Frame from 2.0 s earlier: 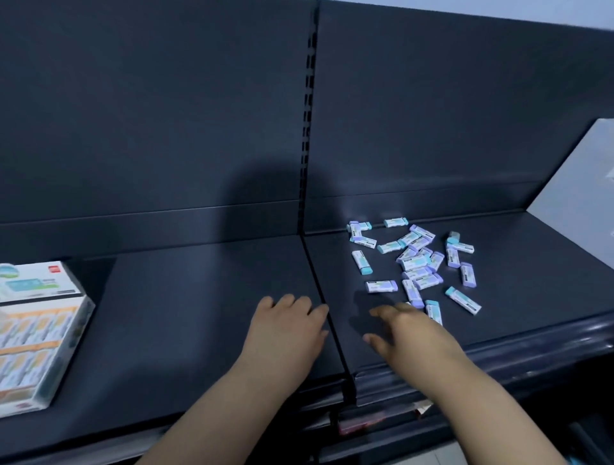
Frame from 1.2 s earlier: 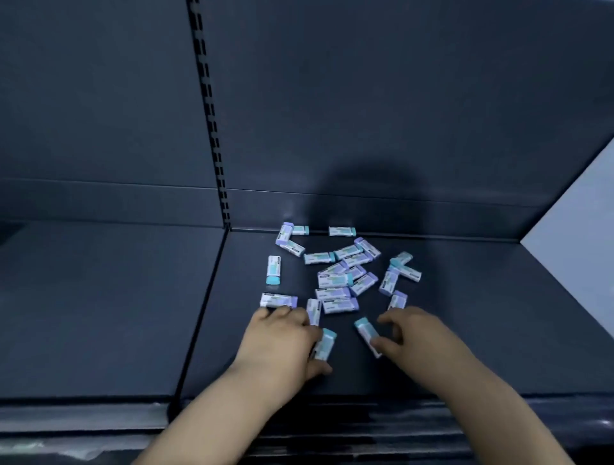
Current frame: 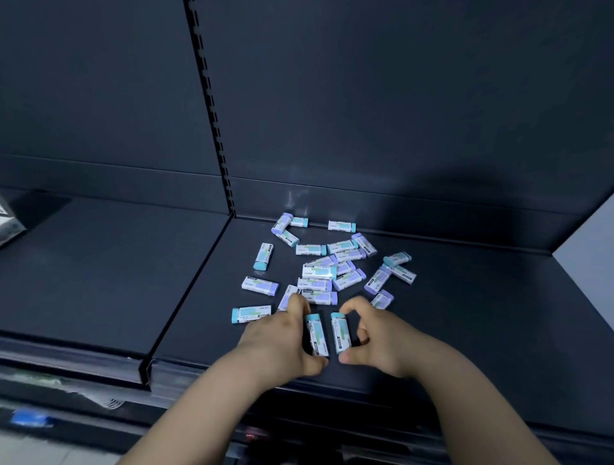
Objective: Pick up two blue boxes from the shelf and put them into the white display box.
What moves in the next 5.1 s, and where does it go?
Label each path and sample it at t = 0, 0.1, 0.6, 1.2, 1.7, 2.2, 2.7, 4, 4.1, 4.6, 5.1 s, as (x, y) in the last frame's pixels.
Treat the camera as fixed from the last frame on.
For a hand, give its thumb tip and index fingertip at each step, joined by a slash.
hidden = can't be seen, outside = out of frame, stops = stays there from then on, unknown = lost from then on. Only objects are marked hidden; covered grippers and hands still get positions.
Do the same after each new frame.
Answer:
small blue and white box: (317, 335) (318, 336) (320, 337) (316, 337) (313, 333) (317, 333) hidden (221, 300) (184, 296) (41, 291) (15, 262)
small blue and white box: (341, 333) (341, 333) (339, 333) (329, 329) (319, 331) (331, 324) (339, 336) (241, 298) (202, 296) (61, 285) (16, 252)
left hand: (328, 355)/(306, 314) (328, 353)/(308, 313) (329, 351)/(314, 309) (331, 352)/(314, 311) (331, 356)/(312, 311) (336, 355)/(324, 298) (340, 342)/(348, 300) (224, 315)/(227, 261) (185, 311)/(190, 258) (34, 312)/(53, 255) outside/(9, 243)
right hand: (333, 356)/(333, 309) (333, 356)/(333, 310) (331, 356)/(328, 315) (320, 357)/(320, 310) (314, 353)/(310, 302) (321, 354)/(326, 304) (331, 359)/(334, 327) (231, 321)/(235, 266) (190, 318)/(199, 262) (46, 306)/(61, 247) (0, 273)/(11, 217)

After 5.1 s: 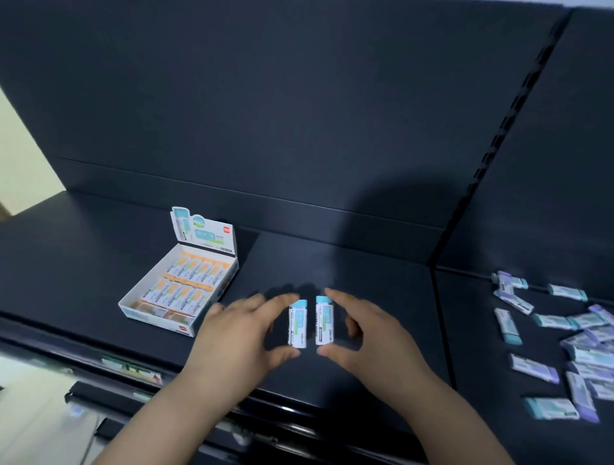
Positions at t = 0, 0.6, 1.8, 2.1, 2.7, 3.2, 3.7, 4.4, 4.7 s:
small blue and white box: (297, 323) (161, 257) (179, 259) stops
small blue and white box: (324, 320) (187, 262) stops
small blue and white box: (552, 408) (552, 408) (552, 408) (552, 408) (552, 408) (552, 408) (552, 408) (552, 408) (551, 388)
left hand: (296, 364)/(295, 303) (167, 264)/(172, 223) (181, 260)/(192, 240) (176, 255)/(185, 237) (302, 334)/(305, 312) (432, 382)/(433, 336) (463, 381)/(468, 344) (563, 398)/(536, 371) (541, 389)/(521, 368)
right hand: (316, 344)/(319, 281) (169, 271)/(189, 231) (175, 266)/(187, 257) (192, 258)/(205, 240) (310, 312)/(325, 283) (437, 394)/(446, 357) (484, 397)/(496, 365) outside/(613, 363) (613, 357)/(606, 329)

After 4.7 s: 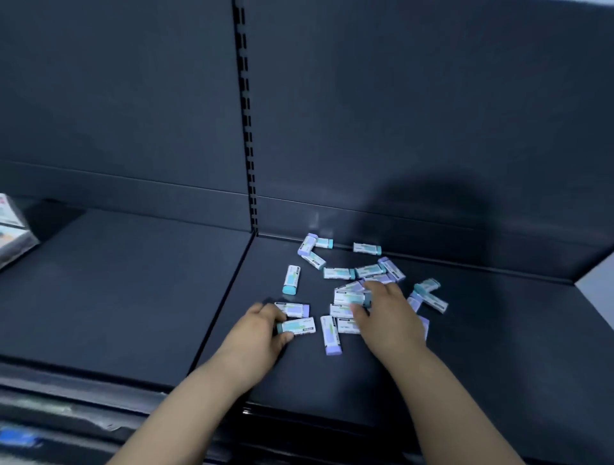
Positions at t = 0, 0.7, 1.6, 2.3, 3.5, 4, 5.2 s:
small blue and white box: (296, 327) (303, 327) (290, 341) (288, 344) (2, 282) outside outside
small blue and white box: (351, 298) (350, 311) (315, 358) (305, 350) (43, 289) outside outside
left hand: (290, 329)/(286, 314) (314, 337)/(295, 297) (293, 359)/(292, 312) (293, 367)/(286, 313) outside/(12, 243) outside outside
right hand: (356, 296)/(365, 274) (355, 310)/(353, 302) (306, 380)/(295, 322) (298, 368)/(295, 319) outside/(39, 257) outside outside/(11, 221)

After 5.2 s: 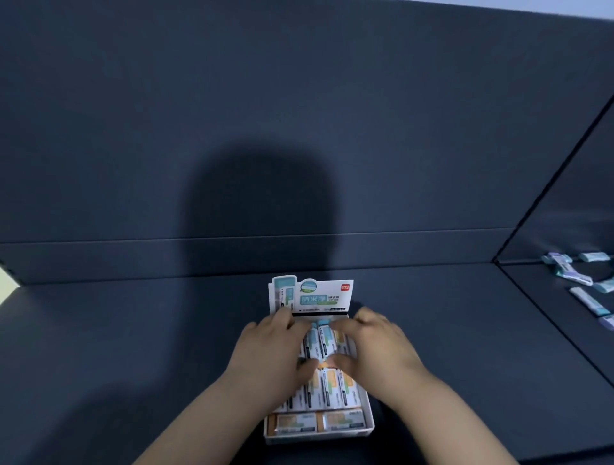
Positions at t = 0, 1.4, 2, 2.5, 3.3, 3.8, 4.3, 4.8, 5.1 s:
small blue and white box: (604, 285) (604, 285) (604, 285) (604, 285) (598, 285) outside outside outside outside
left hand: (322, 346)/(317, 304) (510, 333)/(483, 294) outside/(593, 313) outside/(599, 300) outside/(610, 282) outside outside outside outside/(609, 323)
right hand: (323, 349)/(323, 309) (511, 338)/(496, 299) outside outside (602, 282)/(587, 276) outside outside (591, 305)/(563, 287) (588, 288)/(592, 290)

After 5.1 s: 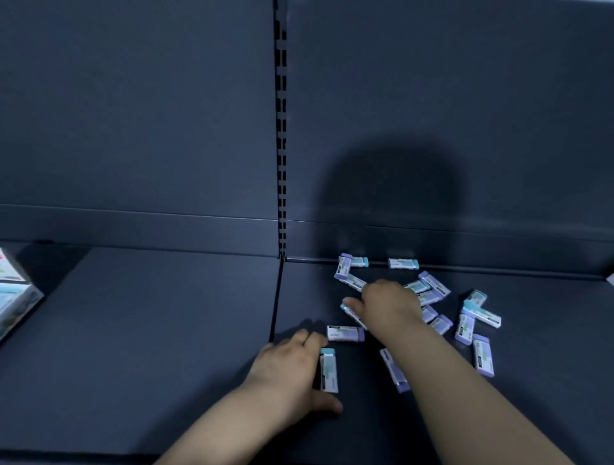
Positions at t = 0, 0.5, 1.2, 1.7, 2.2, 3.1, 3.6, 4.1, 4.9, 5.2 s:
small blue and white box: (329, 370) (329, 367) (254, 342) (168, 372) (43, 368) outside outside outside stops
small blue and white box: (353, 315) (358, 319) (292, 343) (212, 374) (71, 365) outside outside outside hidden hidden
left hand: (342, 397)/(330, 333) (342, 391)/(331, 331) (263, 361)/(262, 300) (179, 393)/(187, 322) (32, 430)/(31, 359) outside outside outside outside outside
right hand: (344, 294)/(368, 298) (360, 339)/(343, 294) (280, 368)/(286, 313) (194, 401)/(213, 337) (42, 401)/(79, 329) outside outside/(16, 281) outside/(2, 281) outside outside

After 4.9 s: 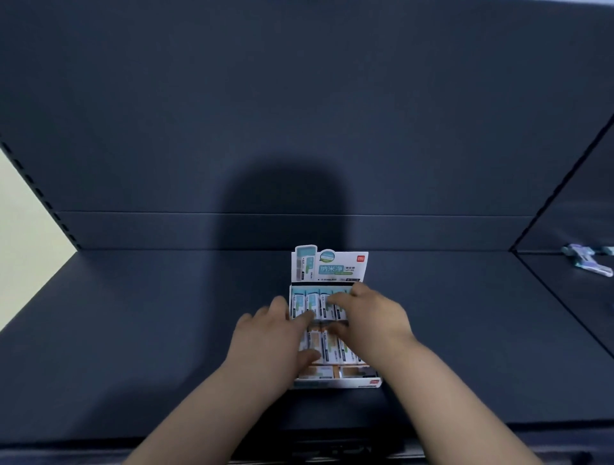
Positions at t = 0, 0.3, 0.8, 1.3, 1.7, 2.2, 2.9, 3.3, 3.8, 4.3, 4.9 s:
left hand: (321, 341)/(315, 294) (319, 333)/(317, 297) (317, 336)/(313, 299) (310, 331)/(301, 297) (311, 329)/(308, 293) (303, 376)/(316, 339) (330, 322)/(340, 294) (327, 327)/(340, 294) (331, 328)/(345, 289) (331, 326)/(347, 291) (334, 312)/(342, 283)
right hand: (323, 316)/(324, 288) (322, 313)/(323, 291) (318, 312)/(320, 286) (308, 312)/(310, 288) (322, 312)/(323, 297) (349, 314)/(349, 304) (364, 313)/(363, 306) (355, 311)/(351, 299) (357, 309)/(355, 298) (372, 323)/(360, 307) (365, 317)/(354, 296)

